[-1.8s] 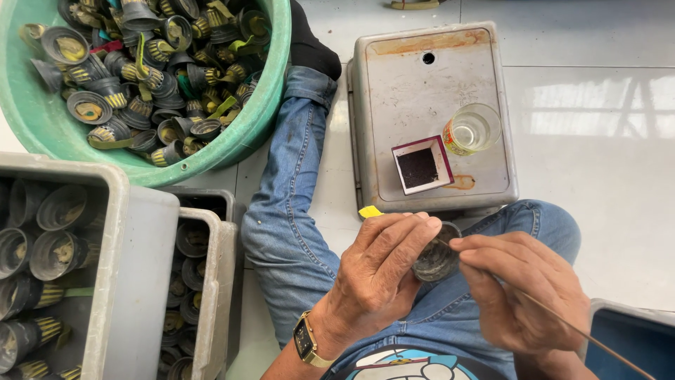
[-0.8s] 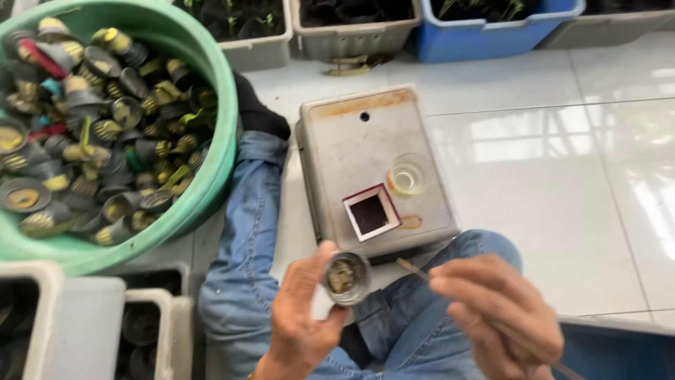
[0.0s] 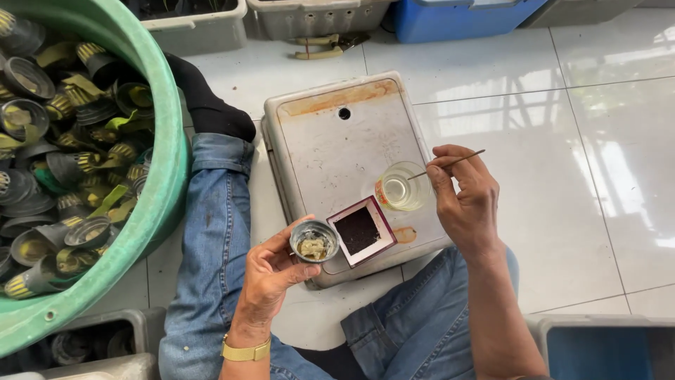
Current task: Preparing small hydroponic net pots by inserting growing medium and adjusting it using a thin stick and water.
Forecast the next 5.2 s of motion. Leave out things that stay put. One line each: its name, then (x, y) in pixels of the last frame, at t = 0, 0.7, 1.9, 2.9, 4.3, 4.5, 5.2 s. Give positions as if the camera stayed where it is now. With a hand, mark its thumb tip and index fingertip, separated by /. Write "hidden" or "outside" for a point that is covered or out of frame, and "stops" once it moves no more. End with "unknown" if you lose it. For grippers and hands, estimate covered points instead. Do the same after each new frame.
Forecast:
gray net pot with bright yellow wick: (313, 243) (313, 234) (323, 254) (318, 253) stops
thin wooden stick: (445, 165) (463, 181) (411, 245) (406, 248) (426, 227) (411, 235) (404, 238)
right hand: (433, 168)/(431, 166) (464, 186)/(467, 176) (391, 240)/(393, 235) (391, 237)/(392, 232) (420, 232)/(414, 227) (431, 225)/(423, 227) (384, 237)/(386, 233)

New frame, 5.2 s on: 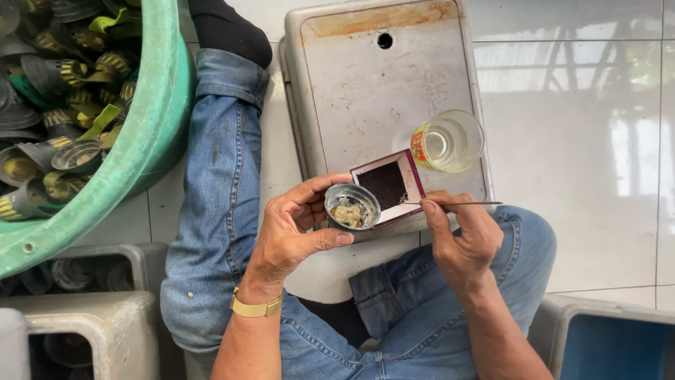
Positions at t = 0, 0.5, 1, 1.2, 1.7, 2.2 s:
gray net pot with bright yellow wick: (351, 208) (350, 209) (357, 256) (395, 345) outside outside
thin wooden stick: (452, 204) (462, 196) (487, 212) (556, 289) outside outside
left hand: (353, 244)/(348, 182) (352, 245)/(348, 183) (366, 297)/(342, 220) (376, 363)/(375, 322) outside outside
right hand: (427, 199)/(431, 195) (440, 197)/(440, 191) (498, 211)/(486, 212) (560, 296)/(535, 287) outside outside

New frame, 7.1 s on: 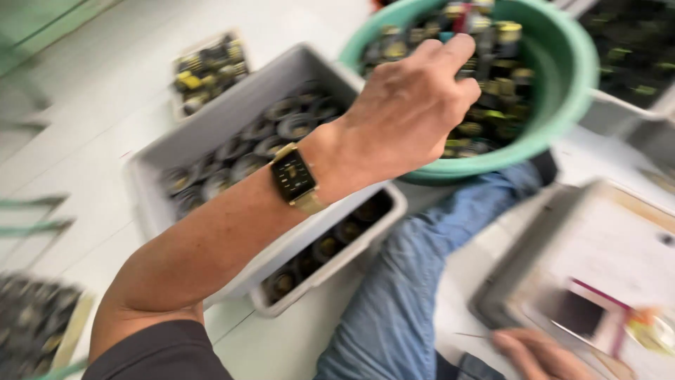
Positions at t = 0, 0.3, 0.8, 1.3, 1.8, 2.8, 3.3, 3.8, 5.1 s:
gray net pot with olive-yellow wick: hidden hidden hidden hidden (442, 122) (513, 313) (535, 339) (552, 373) (545, 375)
thin wooden stick: hidden (467, 339) (464, 348) (459, 345) (466, 347) outside outside outside outside
left hand: (452, 95)/(451, 90) (543, 101)/(532, 95) (401, 130)/(396, 126) (393, 141)/(385, 135) (433, 107)/(429, 108) (507, 344)/(527, 317) (520, 364)/(548, 314) outside/(568, 338) (512, 377)/(564, 345)
right hand: (485, 338)/(486, 339) (458, 344)/(455, 347) (443, 343)/(444, 349) (451, 348)/(448, 352) (459, 347)/(455, 349) outside outside outside outside

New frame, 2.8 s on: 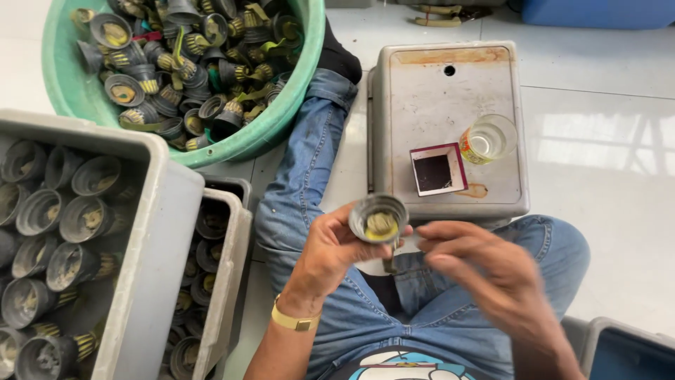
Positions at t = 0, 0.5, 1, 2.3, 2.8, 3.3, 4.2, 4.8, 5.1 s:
gray net pot with olive-yellow wick: (379, 221) (403, 229) (423, 251) (423, 253) (424, 254) (428, 258) stops
thin wooden stick: (459, 271) (557, 295) (539, 320) (526, 301) (525, 298) (524, 302) (538, 294) (546, 298) (544, 298)
left hand: (385, 252)/(392, 213) (405, 257)/(400, 202) (413, 269)/(415, 217) (408, 270)/(419, 222) (413, 271)/(420, 222) (416, 273)/(425, 226) (422, 275)/(427, 225) stops
right hand: (445, 266)/(433, 257) (522, 278)/(515, 263) (476, 285)/(479, 269) (444, 260)/(454, 249) (444, 262)/(454, 251) (445, 263)/(455, 253) (453, 259)/(464, 249) (457, 259)/(468, 248) (458, 260)/(470, 249)

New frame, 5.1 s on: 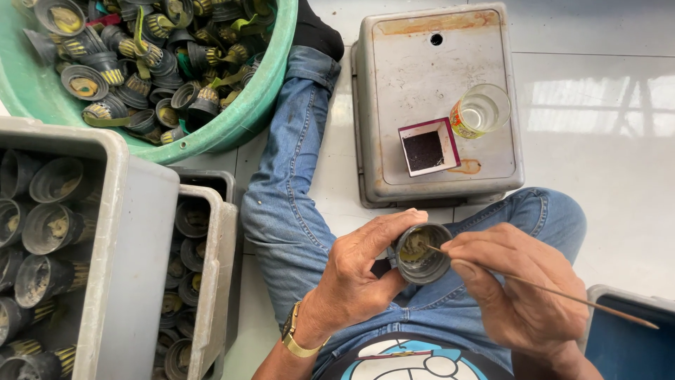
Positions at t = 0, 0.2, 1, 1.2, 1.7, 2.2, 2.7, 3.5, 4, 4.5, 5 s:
gray net pot with olive-yellow wick: (423, 253) (422, 252) (420, 252) (421, 253) (421, 253) (420, 251) (419, 244) (454, 112) (398, 100) (387, 134) (449, 95)
thin wooden stick: (541, 287) (535, 286) (520, 293) (529, 294) (547, 294) (522, 293) (441, 242) (539, 118) (527, 85) (533, 82) (575, 83)
left hand: (415, 269)/(418, 215) (414, 268)/(418, 216) (412, 267)/(417, 215) (414, 269)/(418, 217) (413, 271)/(418, 218) (412, 268)/(417, 214) (408, 260)/(418, 208) (448, 131)/(456, 86) (412, 121)/(396, 80) (389, 161)/(390, 124) (451, 116)/(450, 81)
right hand: (451, 251)/(462, 240) (451, 252)/(461, 240) (443, 256)/(452, 243) (446, 255)/(455, 243) (454, 252)/(465, 243) (439, 255)/(450, 242) (445, 249)/(455, 235) (486, 117)/(486, 105) (496, 96)/(493, 90) (517, 90)/(510, 91) (556, 91)/(537, 97)

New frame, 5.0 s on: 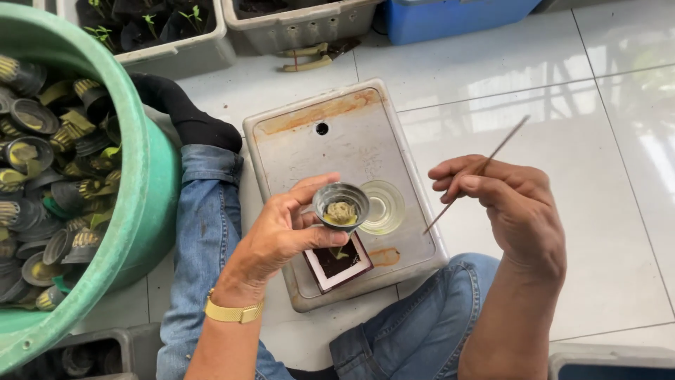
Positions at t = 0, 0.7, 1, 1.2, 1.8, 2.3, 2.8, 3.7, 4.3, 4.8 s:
gray net pot with olive-yellow wick: (341, 208) (381, 167) (367, 160) (299, 237) (309, 257) (296, 183) (289, 207) (300, 258) (272, 220) (298, 221)
thin wooden stick: (477, 174) (444, 174) (467, 166) (455, 218) (354, 204) (487, 162) (443, 152) (415, 178) (396, 195) (373, 205)
drinking glass with orange print: (380, 208) (405, 175) stops
small maroon box of seeds: (337, 261) (337, 261) (337, 261) (337, 261) (333, 225) (339, 218) stops
left hand: (343, 242)/(344, 183) (383, 193)/(387, 163) (367, 193)/(367, 164) (314, 274)/(305, 203) (313, 285)/(314, 236) (311, 220)/(293, 170) (300, 234)/(284, 197) (293, 290)/(299, 243) (282, 249)/(275, 207) (297, 249)/(294, 207)
right hand: (458, 185)/(442, 190) (437, 179)/(421, 177) (458, 181)/(445, 183) (440, 225)/(432, 226) (354, 228)/(362, 231) (454, 162)/(451, 151) (422, 152)/(426, 149) (425, 154)/(431, 152) (374, 202)/(376, 197) (360, 212)/(363, 204)

